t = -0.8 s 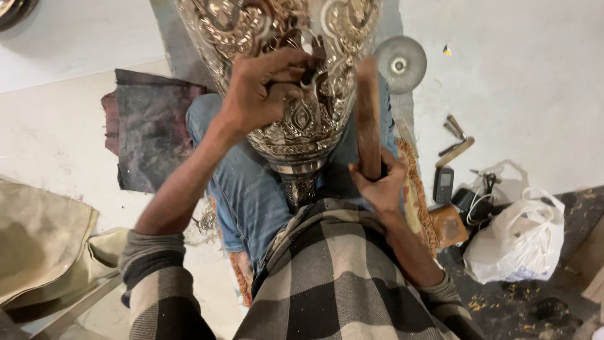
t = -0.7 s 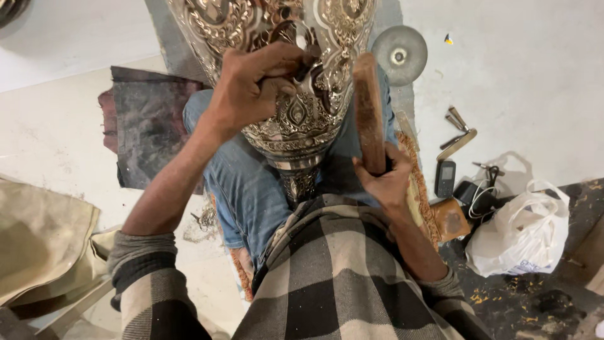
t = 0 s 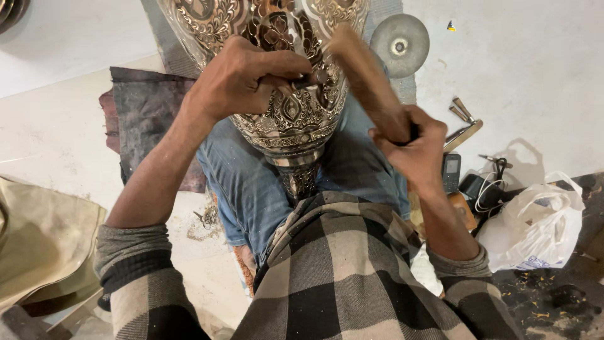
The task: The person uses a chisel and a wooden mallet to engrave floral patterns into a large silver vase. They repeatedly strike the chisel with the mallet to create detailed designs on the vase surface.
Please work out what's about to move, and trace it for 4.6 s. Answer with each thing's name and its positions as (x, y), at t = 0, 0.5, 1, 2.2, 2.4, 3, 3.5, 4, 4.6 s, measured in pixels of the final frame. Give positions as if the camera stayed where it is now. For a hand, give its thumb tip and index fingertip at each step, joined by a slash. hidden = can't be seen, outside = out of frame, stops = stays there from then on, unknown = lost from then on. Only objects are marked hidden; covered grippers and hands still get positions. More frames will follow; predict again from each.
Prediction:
wooden mallet stick: (370, 83) (378, 83) (384, 90) (386, 94) (401, 98) (455, 69) (373, 85) (386, 107) (420, 44)
small metal chisel: (306, 81) (304, 81) (304, 80) (313, 82) (313, 83) (317, 71) (314, 73) (290, 36) (309, 47)
left hand: (268, 72)/(306, 69) (267, 73)/(305, 66) (271, 73)/(306, 65) (279, 78)/(318, 68) (277, 74)/(318, 70) (270, 68)/(314, 57) (268, 71)/(313, 56) (288, 51)/(292, 19) (271, 58)/(303, 33)
right hand: (376, 135)/(389, 120) (407, 127)/(414, 117) (401, 126)/(407, 121) (395, 128)/(406, 127) (394, 130)/(403, 121) (398, 109)/(405, 112) (395, 121)/(398, 115) (361, 141)/(370, 135) (388, 106)/(403, 96)

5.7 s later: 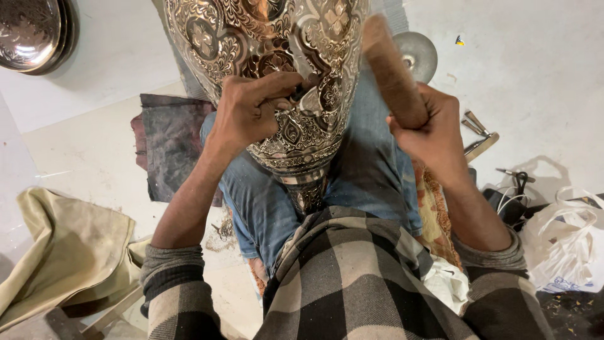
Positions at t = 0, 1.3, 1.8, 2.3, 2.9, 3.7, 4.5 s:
wooden mallet stick: (394, 74) (371, 43) (371, 95) (340, 108) (198, 52) (192, 64) (208, 64)
small metal chisel: (302, 88) (295, 77) (252, 65) (242, 84) (242, 91) (244, 96) hidden
left hand: (267, 96)/(296, 76) (267, 91)/(286, 63) (262, 82)/(255, 56) (246, 89)/(231, 70) (238, 98)/(225, 73) (235, 99)/(227, 79) (235, 100)/(230, 75)
right hand: (394, 122)/(402, 120) (403, 96)/(414, 80) (364, 148)/(366, 136) (352, 169)/(359, 149) (328, 102)/(305, 62) (312, 90)/(277, 37) (329, 87)/(308, 55)

